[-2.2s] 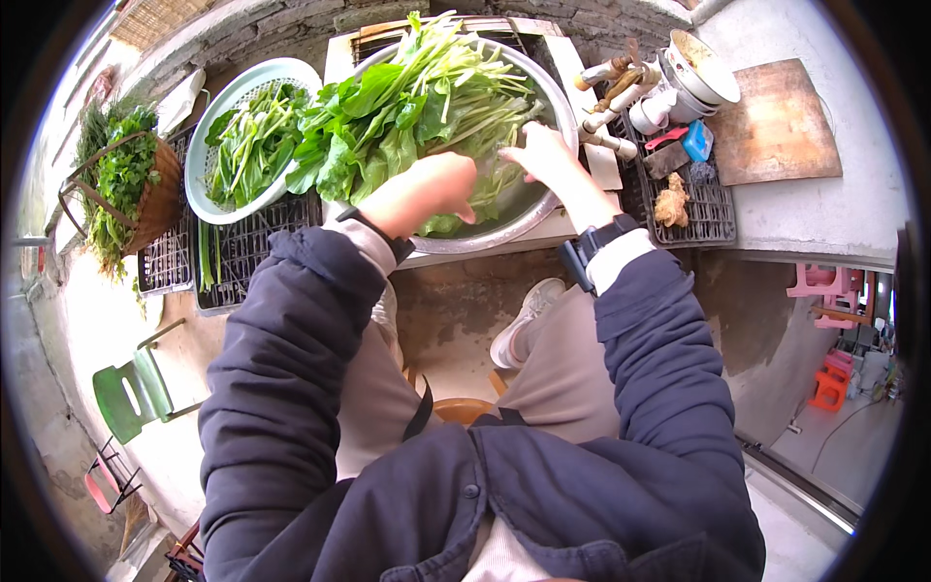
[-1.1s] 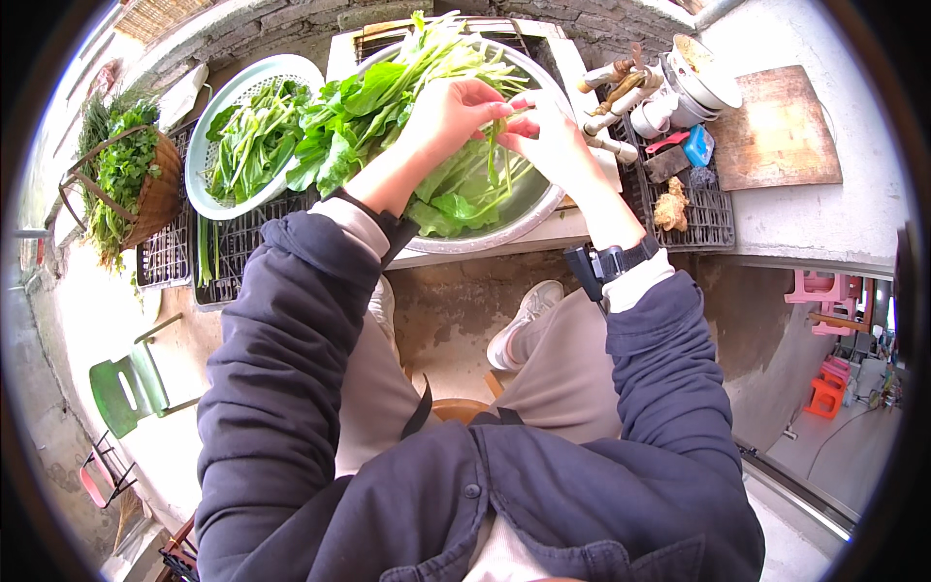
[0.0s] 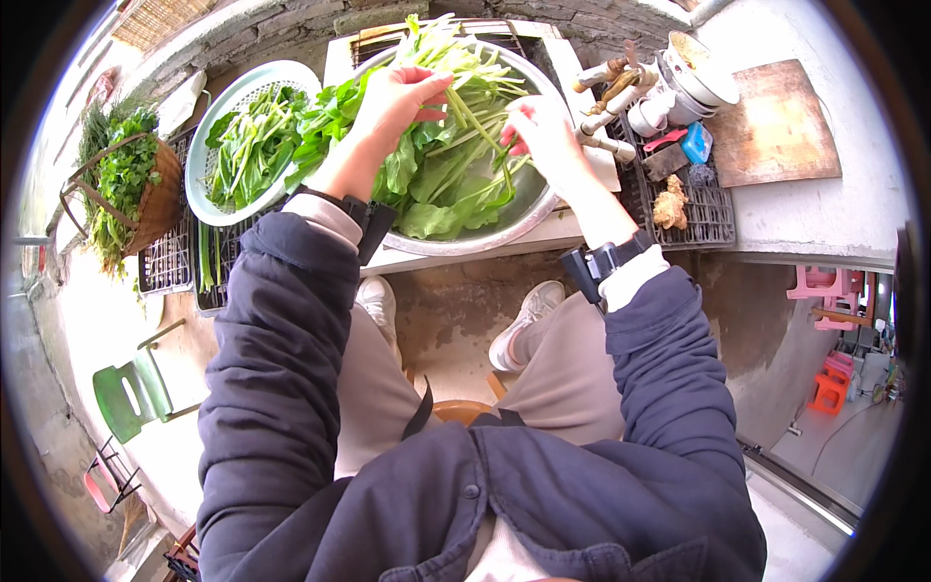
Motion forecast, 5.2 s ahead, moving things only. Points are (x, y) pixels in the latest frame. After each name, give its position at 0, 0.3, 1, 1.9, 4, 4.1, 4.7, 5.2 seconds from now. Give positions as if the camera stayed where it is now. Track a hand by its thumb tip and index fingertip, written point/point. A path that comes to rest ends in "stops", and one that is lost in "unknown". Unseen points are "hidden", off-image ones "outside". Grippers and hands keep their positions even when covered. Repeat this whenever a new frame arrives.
leafy green stalk: (477, 128) (468, 113) (516, 132) (457, 113) (517, 143) (516, 136) (514, 114) (497, 110)
left hand: (447, 75)/(447, 83) (450, 75)/(453, 80) (524, 147)/(527, 145) (432, 70)/(450, 76) (507, 145)/(505, 135) (515, 138)/(511, 130) (504, 105)/(504, 114) (500, 83)/(500, 82)
right hand: (507, 113)/(502, 113) (473, 133)/(478, 126) (534, 76)/(532, 76) (545, 75)/(534, 77) (524, 116)/(522, 113) (529, 107)/(526, 102) (552, 78)/(547, 79) (480, 117)/(481, 112)

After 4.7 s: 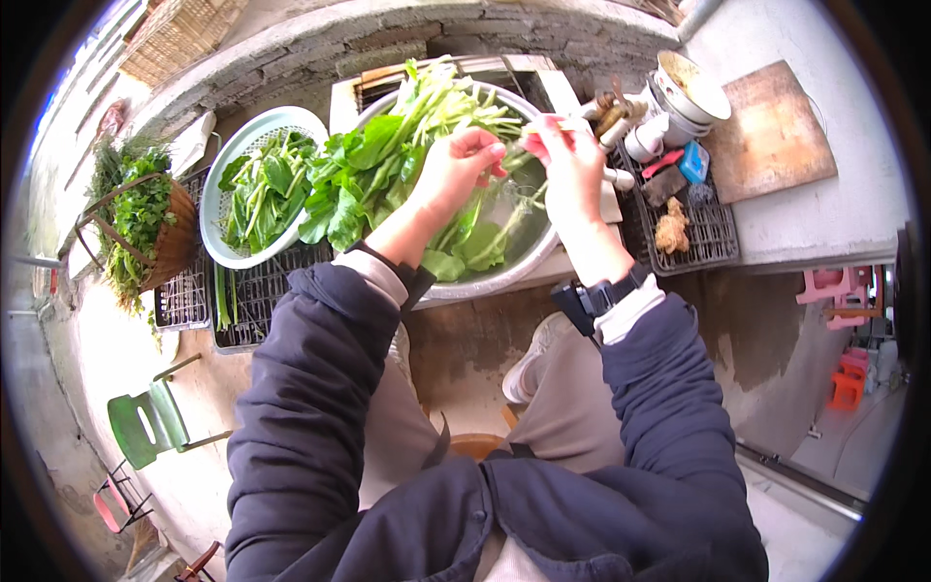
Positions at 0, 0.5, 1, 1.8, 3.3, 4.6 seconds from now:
leafy green stalk: (512, 157) (495, 154) (504, 168) (470, 169) (380, 131) hidden
left hand: (502, 149)/(502, 158) (496, 128)/(496, 126) (498, 177)/(495, 177) (456, 110)/(458, 118) (374, 115)/(372, 100) (476, 199)/(466, 206)
right hand: (545, 119)/(541, 119) (480, 161)/(481, 156) (503, 150)/(504, 146) (477, 163)/(474, 166) (531, 184)/(536, 186) (506, 191)/(504, 177)

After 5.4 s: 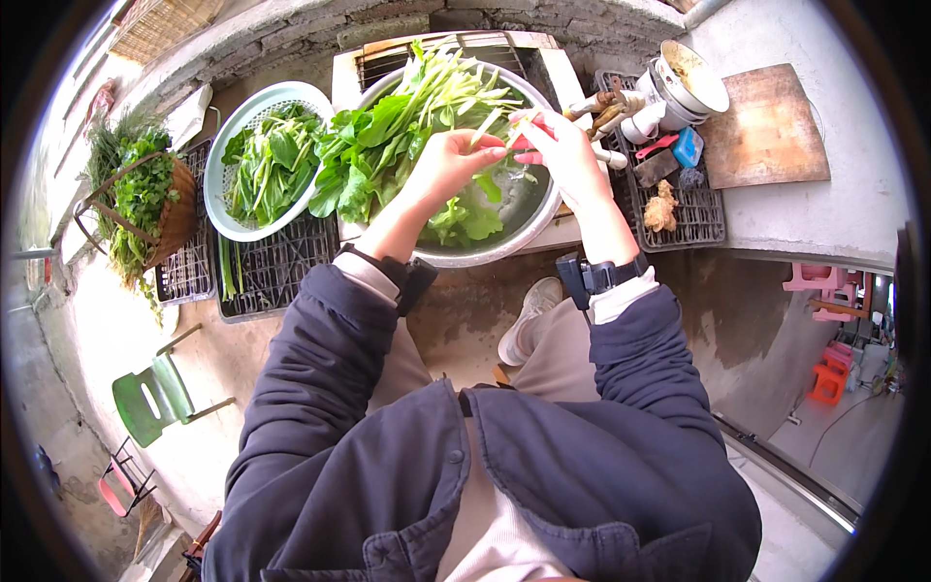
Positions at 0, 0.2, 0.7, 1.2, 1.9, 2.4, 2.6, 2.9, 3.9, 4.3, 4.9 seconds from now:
bunch of leafy green stalks: (486, 167) (484, 165) (477, 168) (469, 165) (486, 162) (498, 154) (503, 159) (504, 164) (479, 164) (483, 167) (498, 165)
left hand: (498, 154)/(496, 151) (502, 153)/(495, 152) (490, 155)/(492, 158) (458, 128)/(468, 127) (459, 126)/(462, 128) (483, 145)/(484, 141) (481, 149)/(497, 148) (499, 160)/(506, 167) (439, 102)/(455, 105) (445, 113)/(454, 118) (494, 152)/(494, 148)
right hand: (523, 124)/(513, 121) (511, 126)/(504, 124) (512, 115)/(507, 117) (498, 130)/(490, 128) (510, 128)/(504, 129) (520, 122)/(513, 120) (521, 116)/(510, 120) (495, 135)/(495, 139) (470, 150)/(465, 148) (470, 163)/(470, 157) (513, 107)/(501, 114)

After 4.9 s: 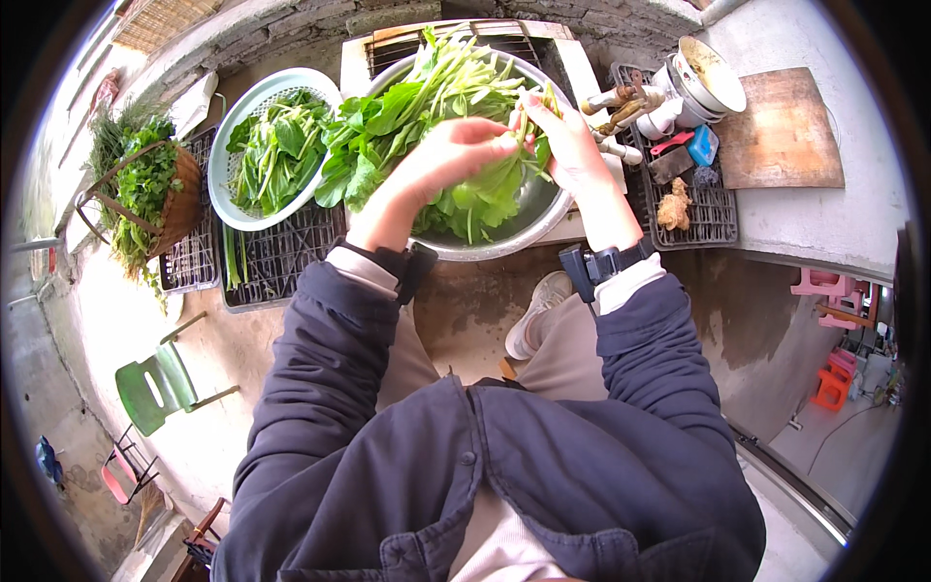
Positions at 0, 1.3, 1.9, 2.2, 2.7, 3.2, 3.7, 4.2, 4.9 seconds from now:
bunch of leafy green stalks: (512, 157) (517, 166) (522, 146) (525, 143) (532, 153) (516, 153) (500, 151) (492, 144) (392, 90)
left hand: (508, 143)/(508, 139) (387, 82)/(404, 83) (525, 158)/(507, 136) (528, 151)/(518, 134) (516, 160)/(527, 163) (531, 152)/(507, 136) (511, 148)/(502, 139) (501, 125)/(492, 123) (430, 86)/(433, 93)
right hand: (529, 97)/(517, 104) (526, 109)/(513, 125) (521, 106)/(521, 106) (535, 98)/(523, 103) (529, 107)/(519, 119) (554, 92)/(495, 119) (546, 89)/(489, 107) (562, 83)/(486, 102) (562, 81)/(495, 81)

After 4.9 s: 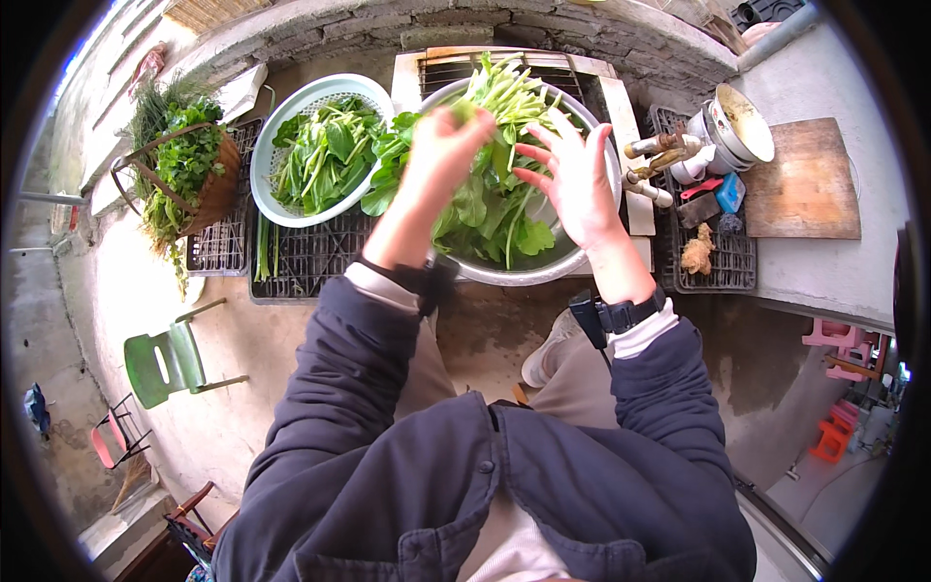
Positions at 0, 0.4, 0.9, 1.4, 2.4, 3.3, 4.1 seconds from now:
bunch of leafy green stalks: (465, 116) (347, 102) (355, 116) stops
leafy green stalk: hidden hidden hidden (554, 195) (569, 176) (565, 170) (572, 160)
left hand: (488, 114)/(489, 120) (335, 107)/(314, 87) (326, 94)/(307, 84) (523, 178)/(520, 157) (562, 201)/(557, 204) (550, 155)/(556, 156) (558, 178)/(559, 187)
right hand: (613, 126)/(547, 116) (591, 139)/(566, 147) (555, 201)/(556, 202) (564, 191)/(566, 188) (580, 147)/(566, 154) (574, 139)/(570, 140) (569, 147)/(570, 147)

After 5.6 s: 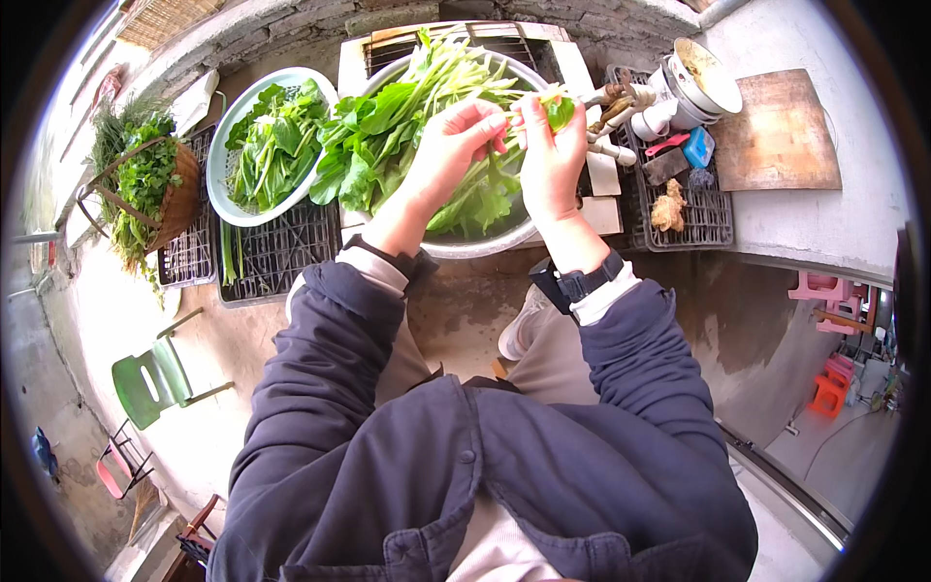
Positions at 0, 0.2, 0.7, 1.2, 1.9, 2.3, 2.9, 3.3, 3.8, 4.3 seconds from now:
leafy green stalk: (535, 119) (453, 138) (476, 137) (518, 139) (582, 127) (564, 143) (545, 130) (602, 121) (494, 135) (545, 117)
leafy green stalk: hidden hidden hidden hidden (512, 199) (481, 208) (484, 196) (468, 179) (462, 174) (500, 169)
left hand: (498, 120)/(502, 127) (410, 81)/(418, 83) (417, 86)/(425, 91) (487, 105)/(487, 104) (507, 211)/(498, 200) (494, 173)/(481, 165) (513, 141)/(510, 140) (454, 91)/(458, 95) (437, 76)/(443, 77) (399, 75)/(406, 82)
right hand: (532, 96)/(539, 98) (570, 82)/(575, 84) (454, 143)/(455, 146) (514, 112)/(509, 111) (569, 101)/(568, 102) (551, 119)/(547, 121) (521, 109)/(515, 113) (593, 86)/(586, 87) (462, 133)/(460, 133) (514, 106)/(507, 106)

